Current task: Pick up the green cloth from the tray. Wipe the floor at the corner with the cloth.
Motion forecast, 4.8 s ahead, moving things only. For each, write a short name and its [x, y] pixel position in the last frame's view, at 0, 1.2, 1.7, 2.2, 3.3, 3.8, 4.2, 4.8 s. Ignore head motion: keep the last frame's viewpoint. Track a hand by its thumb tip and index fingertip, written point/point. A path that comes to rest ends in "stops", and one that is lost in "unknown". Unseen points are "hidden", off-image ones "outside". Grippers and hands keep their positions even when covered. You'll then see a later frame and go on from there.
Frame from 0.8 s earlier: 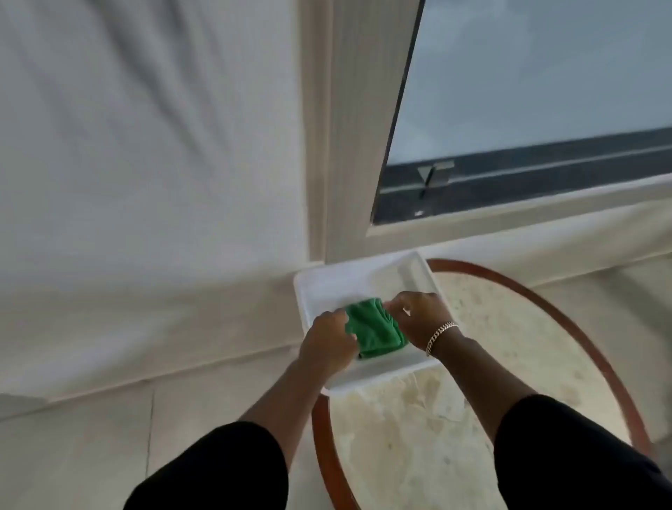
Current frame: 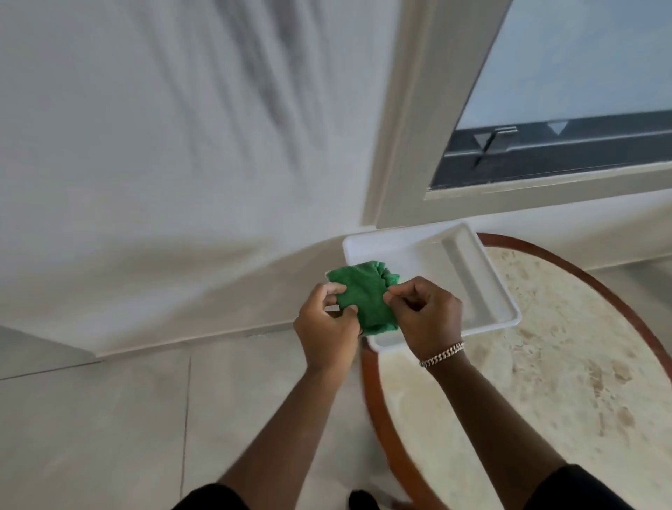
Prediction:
green cloth: [365, 297] [268, 374] [292, 341] [268, 344] [309, 341] [262, 344] [249, 347] [251, 347]
left hand: [351, 311]/[349, 290] [241, 384]/[237, 366] [241, 378]/[234, 356] [235, 380]/[228, 358] [227, 389]/[221, 367] stops
right hand: [390, 297]/[391, 295] [266, 375]/[270, 364] [283, 343]/[288, 333] [257, 350]/[261, 342] [299, 340]/[305, 332] [260, 348]/[260, 336] [239, 350]/[241, 340] [242, 351]/[245, 342]

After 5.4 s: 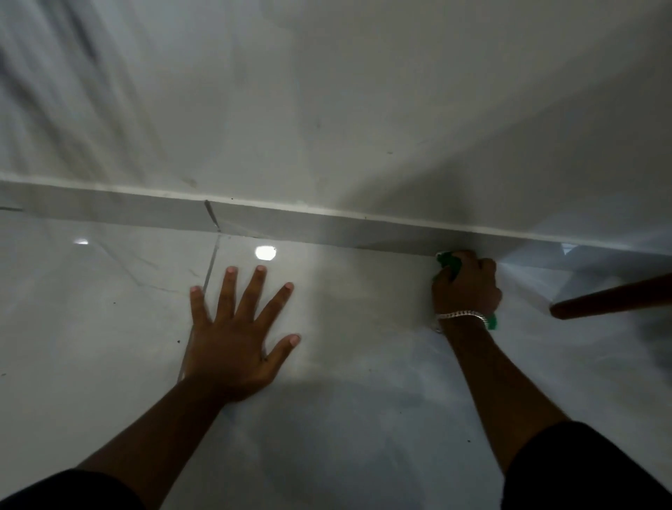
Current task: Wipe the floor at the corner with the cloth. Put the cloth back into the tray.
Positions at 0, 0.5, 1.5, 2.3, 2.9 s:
green cloth: [462, 282] [429, 267] [392, 278] hidden hidden
left hand: [293, 339]/[286, 284] [294, 339]/[285, 284] [294, 335]/[270, 276] unknown
right hand: [448, 273]/[453, 261] [423, 271]/[422, 260] [371, 273]/[374, 265] unknown

